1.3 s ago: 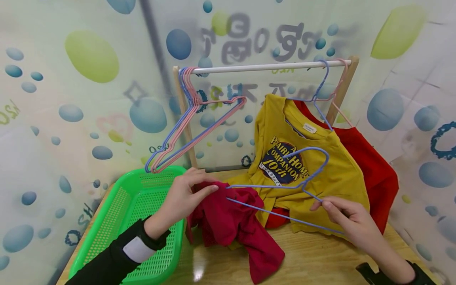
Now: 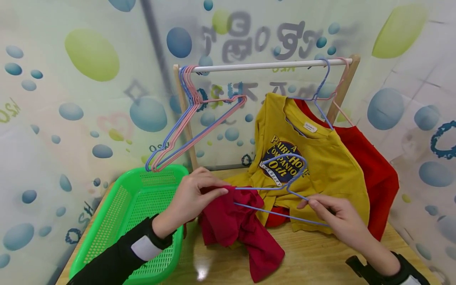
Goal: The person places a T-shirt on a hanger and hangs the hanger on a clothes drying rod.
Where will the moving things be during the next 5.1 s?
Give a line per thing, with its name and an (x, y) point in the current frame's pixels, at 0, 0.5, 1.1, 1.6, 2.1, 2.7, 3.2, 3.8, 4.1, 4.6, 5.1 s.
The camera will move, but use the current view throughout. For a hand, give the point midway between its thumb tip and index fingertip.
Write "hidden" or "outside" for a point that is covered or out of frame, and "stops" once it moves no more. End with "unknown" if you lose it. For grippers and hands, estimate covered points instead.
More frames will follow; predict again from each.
crimson T-shirt: (234, 219) (234, 220) (233, 220) (233, 219) (232, 218) (224, 213) (222, 211) (222, 207) (224, 203) (231, 202) (234, 206)
blue wire hanger: (285, 192) (280, 193) (270, 192) (262, 192) (257, 187) (240, 171) (235, 168) (221, 158) (212, 153) (200, 153) (198, 161)
left hand: (234, 190) (237, 190) (242, 190) (246, 191) (243, 188) (227, 176) (223, 173) (213, 169) (205, 166) (195, 166) (193, 175)
right hand: (311, 204) (307, 204) (296, 203) (289, 202) (287, 196) (286, 217) (258, 205) (270, 185) (281, 170) (303, 170) (313, 173)

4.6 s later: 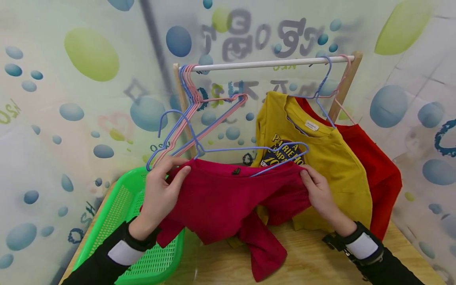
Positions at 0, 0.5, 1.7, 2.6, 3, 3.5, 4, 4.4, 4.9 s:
crimson T-shirt: (232, 202) (235, 206) (242, 220) (244, 223) (244, 225) stops
blue wire hanger: (200, 153) (198, 161) (223, 176) (233, 175) (236, 177) (235, 177) (240, 177) stops
left hand: (195, 166) (193, 175) (216, 187) (225, 186) (229, 188) (228, 189) (233, 189) stops
right hand: (304, 169) (314, 172) (310, 182) (304, 185) (302, 186) (301, 182) (292, 184) (281, 183) (272, 182)

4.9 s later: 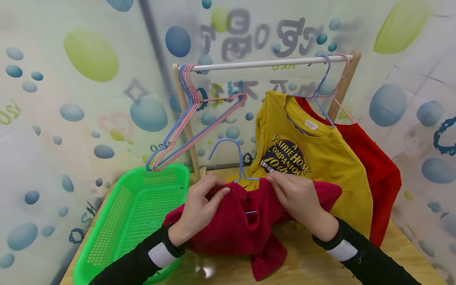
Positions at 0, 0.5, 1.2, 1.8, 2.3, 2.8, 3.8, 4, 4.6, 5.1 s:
crimson T-shirt: (245, 226) (247, 226) (251, 227) (249, 222) (246, 221) (245, 221) (247, 225) (247, 224) (250, 217) (251, 213)
blue wire hanger: (242, 177) (249, 177) (257, 177) (270, 173) (275, 173) (279, 173) (257, 176) (253, 174) (233, 168) (226, 164)
left hand: (236, 189) (242, 189) (251, 186) (230, 178) (191, 196) (180, 206) (220, 195) (216, 192) (203, 189) (199, 187)
right hand: (272, 181) (269, 179) (270, 180) (280, 177) (286, 176) (291, 176) (272, 181) (278, 181) (308, 181) (324, 181)

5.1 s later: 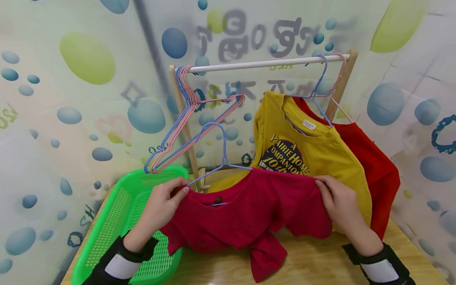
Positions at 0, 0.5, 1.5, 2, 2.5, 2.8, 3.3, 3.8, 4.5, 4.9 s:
crimson T-shirt: (249, 214) (251, 212) (247, 221) (250, 222) (249, 215) (249, 216) (248, 225) (249, 226) (260, 212) (267, 196)
blue wire hanger: (224, 165) (221, 166) (229, 171) (228, 175) (215, 169) (216, 171) (231, 177) (239, 182) (271, 161) (285, 141)
left hand: (197, 189) (195, 190) (199, 191) (204, 189) (194, 186) (195, 186) (206, 189) (213, 189) (208, 206) (223, 213)
right hand: (322, 181) (336, 180) (295, 188) (296, 186) (322, 191) (326, 200) (305, 203) (304, 200) (332, 199) (338, 188)

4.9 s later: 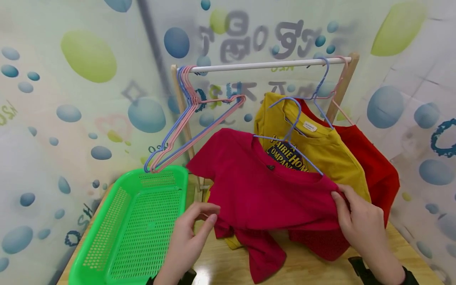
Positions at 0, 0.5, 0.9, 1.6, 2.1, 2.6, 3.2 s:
crimson T-shirt: (267, 196) (279, 178) (273, 167) (270, 158) (269, 165) (271, 170) (272, 172)
blue wire hanger: (286, 142) (317, 111) (313, 96) (296, 80) (287, 91) (286, 98) (286, 100)
right hand: (339, 190) (346, 173) (334, 153) (318, 137) (315, 141) (316, 144) (320, 144)

